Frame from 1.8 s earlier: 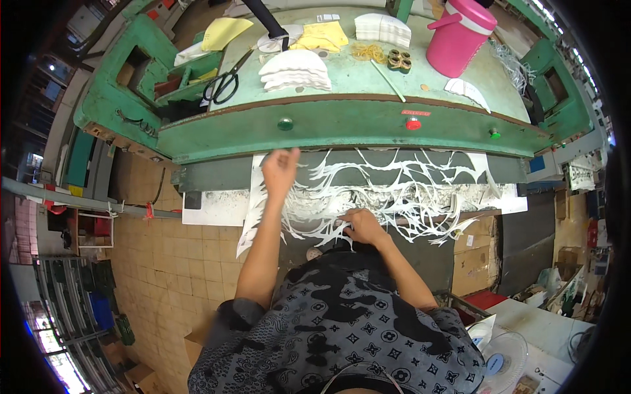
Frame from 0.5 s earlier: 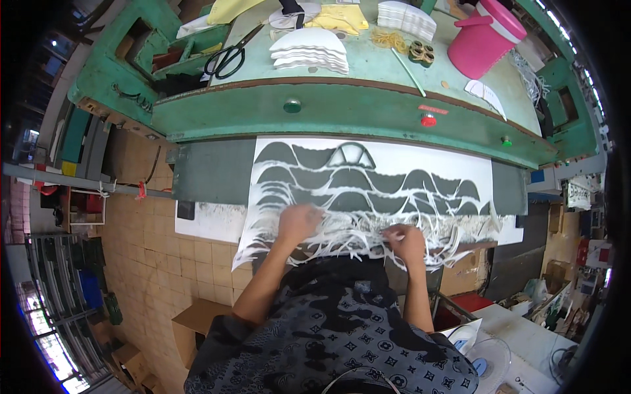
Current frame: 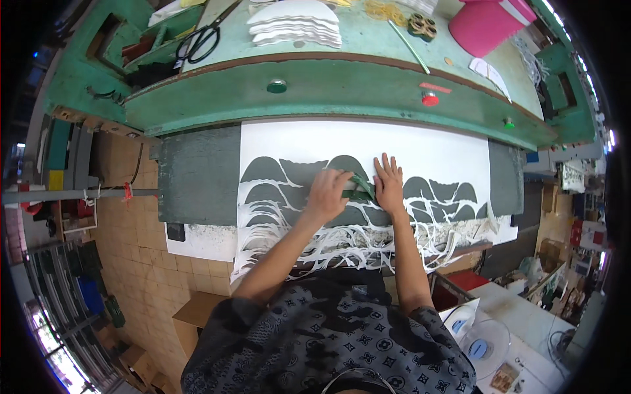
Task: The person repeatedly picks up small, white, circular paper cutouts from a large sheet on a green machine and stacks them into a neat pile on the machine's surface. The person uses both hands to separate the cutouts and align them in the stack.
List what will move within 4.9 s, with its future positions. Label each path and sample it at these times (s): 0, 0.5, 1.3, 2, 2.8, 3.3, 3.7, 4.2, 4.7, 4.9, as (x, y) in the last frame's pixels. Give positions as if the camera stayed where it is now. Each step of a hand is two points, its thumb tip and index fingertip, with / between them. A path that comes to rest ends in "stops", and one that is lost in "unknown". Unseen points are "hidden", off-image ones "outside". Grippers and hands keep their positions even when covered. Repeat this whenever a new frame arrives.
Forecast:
green metal cutting die: (361, 187) (385, 167) (385, 171) (386, 170) hidden hidden hidden (387, 167) (397, 187) (377, 198)
sliding tray with grey cutting mat: (345, 192) (345, 192) (345, 192) (345, 192) (359, 184) (355, 178) (355, 171) (351, 185) stops
left hand: (346, 195)/(349, 172) (376, 158)/(356, 155) (375, 185)/(357, 154) (373, 182)/(353, 152) (295, 175)/(259, 165) (346, 253)/(335, 244) (349, 249)/(334, 247) (374, 189)/(366, 177) (389, 197)/(391, 178) (384, 210)/(374, 194)
right hand: (376, 178)/(376, 159) (409, 176)/(416, 161) (382, 185)/(395, 173) (385, 187)/(402, 169) (382, 258)/(390, 246) (388, 263)/(405, 243) (384, 264)/(404, 244) (418, 207)/(422, 194) (398, 187)/(402, 167) (403, 194)/(401, 176)

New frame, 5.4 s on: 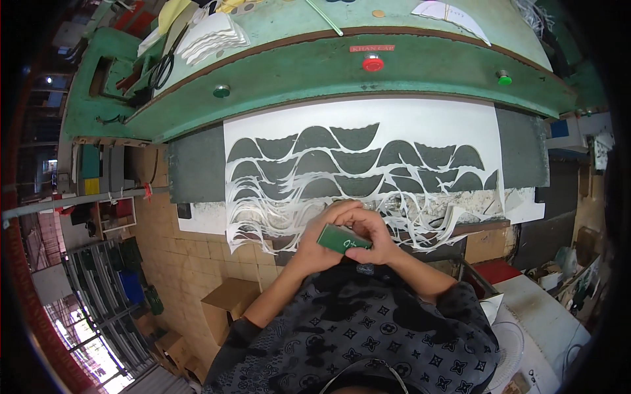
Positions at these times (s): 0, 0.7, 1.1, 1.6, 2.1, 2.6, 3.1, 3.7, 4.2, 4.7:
green metal cutting die: (343, 239) (331, 272) (316, 301) (309, 316) (266, 276) (212, 212) (149, 214) (171, 169) (166, 168) (166, 168)
bunch of white curved cutouts: hidden (334, 259) (321, 289) (314, 303) (278, 259) (255, 194) (381, 164) (248, 145) (201, 144) (207, 22)
left hand: (353, 241)/(353, 201) (351, 277)/(333, 239) (338, 299)/(323, 264) (326, 299)/(316, 276) (294, 267)/(283, 242) (228, 241)/(223, 201) (168, 232)/(162, 199) (193, 168)/(181, 156) (191, 145)/(192, 131) (197, 34)/(189, 22)
right hand: (344, 254)/(334, 228) (333, 287)/(322, 256) (322, 311)/(307, 276) (316, 325)/(298, 290) (268, 283)/(261, 251) (251, 193)/(248, 196) (377, 167)/(380, 157) (240, 149)/(253, 134) (214, 159)/(218, 141) (223, 19)/(238, 1)

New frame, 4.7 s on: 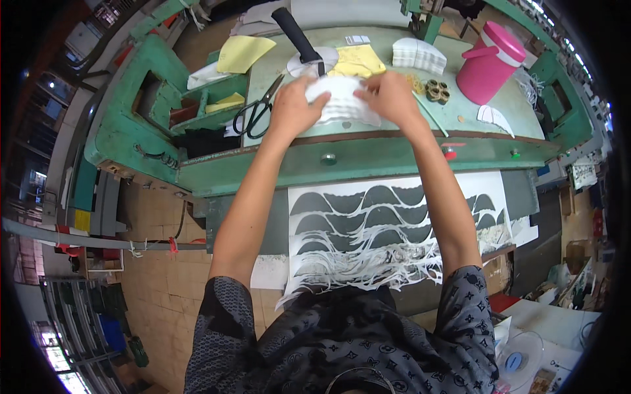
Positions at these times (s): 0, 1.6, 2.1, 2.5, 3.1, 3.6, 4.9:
green metal cutting die: (249, 225) (249, 225) (249, 225) (252, 221) (387, 221) (437, 195) (434, 199)
bunch of white curved cutouts: (337, 91) (343, 94) (276, 106) stops
left hand: (328, 99)/(313, 81) (333, 119)/(342, 68) (264, 222)/(249, 208) (264, 232)/(243, 210) (380, 212)/(358, 206) (433, 205)/(416, 197) (427, 210)/(421, 201)
right hand: (356, 95)/(364, 80) (352, 118)/(355, 69) (373, 257)/(380, 247) (364, 279)/(372, 279) (397, 279)/(393, 263) (440, 202)/(442, 188) (447, 207)/(448, 194)

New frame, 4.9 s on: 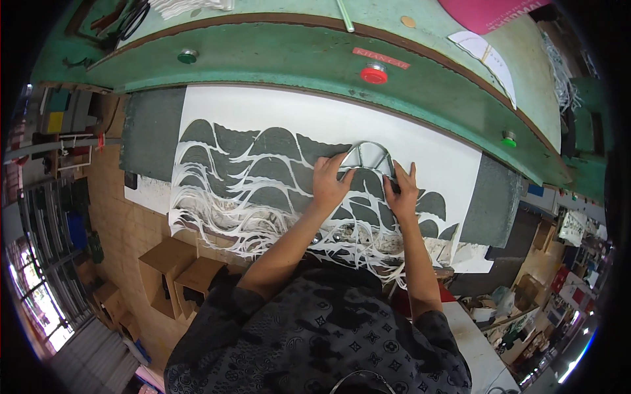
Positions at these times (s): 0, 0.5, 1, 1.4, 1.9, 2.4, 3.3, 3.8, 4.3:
green metal cutting die: (369, 160) (370, 152) (370, 152) (370, 152) (370, 152) (370, 152) (373, 244) (377, 259) (379, 265)
large white sheet with cut holes: (315, 177) (322, 176) (322, 190) (320, 191) (323, 199) (328, 196) (334, 193) stops
sliding tray with grey cutting mat: (317, 172) (321, 165) (325, 166) (325, 168) (329, 177) (332, 186) (345, 192) stops
left hand: (354, 170)/(346, 154) (339, 244)/(339, 227) (335, 252)/(324, 234) (331, 254)/(322, 239) (332, 250)/(317, 243) (337, 229)/(321, 217) (356, 222)/(365, 216) (372, 292)/(382, 254) (377, 297)/(370, 259)
right hand: (387, 178)/(395, 162) (409, 190)/(417, 178) (474, 180)/(469, 186) (365, 266)/(377, 247) (361, 257)/(377, 246) (384, 251)/(393, 229) (385, 238)/(377, 238) (367, 271)/(364, 239) (352, 272)/(356, 250)

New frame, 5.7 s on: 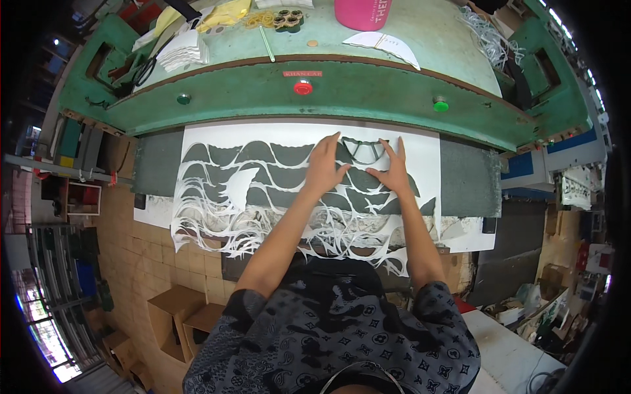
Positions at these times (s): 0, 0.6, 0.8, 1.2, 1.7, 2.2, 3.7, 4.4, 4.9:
green metal cutting die: (364, 151) (369, 157) (369, 157) (372, 149) hidden hidden (384, 190) (370, 267) (360, 221)
large white sheet with cut holes: (306, 192) (306, 192) (306, 192) (306, 192) (302, 177) (308, 176) (310, 192) stops
sliding tray with grey cutting mat: (315, 187) (315, 187) (315, 187) (315, 187) (311, 171) (319, 169) (319, 197) stops
white curved cutout: hidden hidden hidden hidden hidden hidden hidden (360, 267) (343, 209)
left hand: (347, 165)/(335, 134) (363, 171)/(344, 141) (363, 171)/(345, 141) (345, 195)/(336, 174) (314, 217)/(302, 210) (310, 215)/(299, 208) (348, 180)/(347, 154) (340, 286)/(353, 236) (321, 189)/(324, 188)
right hand: (368, 168)/(379, 141) (368, 171)/(385, 159) (368, 172)/(386, 160) (383, 171)/(398, 158) (410, 132)/(419, 146) (355, 227)/(366, 209) (374, 203)/(389, 189) (345, 246)/(364, 240) (364, 227)/(364, 221)

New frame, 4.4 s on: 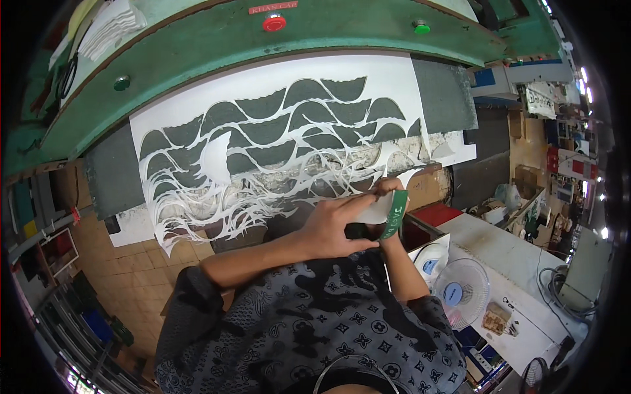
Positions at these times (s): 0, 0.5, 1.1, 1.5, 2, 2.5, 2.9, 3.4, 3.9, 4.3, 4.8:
green metal cutting die: (394, 215) (366, 167) (381, 83) (383, 84) (382, 87) (382, 88) (389, 86) stops
large white sheet with cut holes: (281, 148) (281, 148) (281, 148) (281, 148) (281, 148) (281, 148) (282, 140) (283, 149) (292, 152) (298, 149) (303, 134)
sliding tray with grey cutting mat: (286, 144) (286, 144) (286, 144) (286, 144) (286, 144) (286, 144) (287, 132) (290, 136) (301, 136) (308, 135) (314, 127)
white curved cutout: (373, 211) (333, 154) (240, 116) stops
left hand: (375, 243)/(373, 191) (315, 145)/(317, 143) (370, 103)/(356, 83) (363, 100)/(357, 90) (361, 103)/(355, 94) (363, 103)/(357, 94) (375, 171)/(367, 163) (376, 185)/(362, 175) (372, 188)/(360, 176) (377, 186)/(363, 178) (375, 121)/(350, 96)
right hand: (361, 199)/(376, 187) (366, 171)/(365, 166) (380, 89)/(389, 79) (381, 100)/(395, 82) (383, 102)/(392, 84) (384, 102)/(393, 82) (405, 99)/(410, 91) (401, 126)/(400, 118) (387, 182)/(393, 165) (387, 180)/(395, 164) (379, 96)/(384, 72)

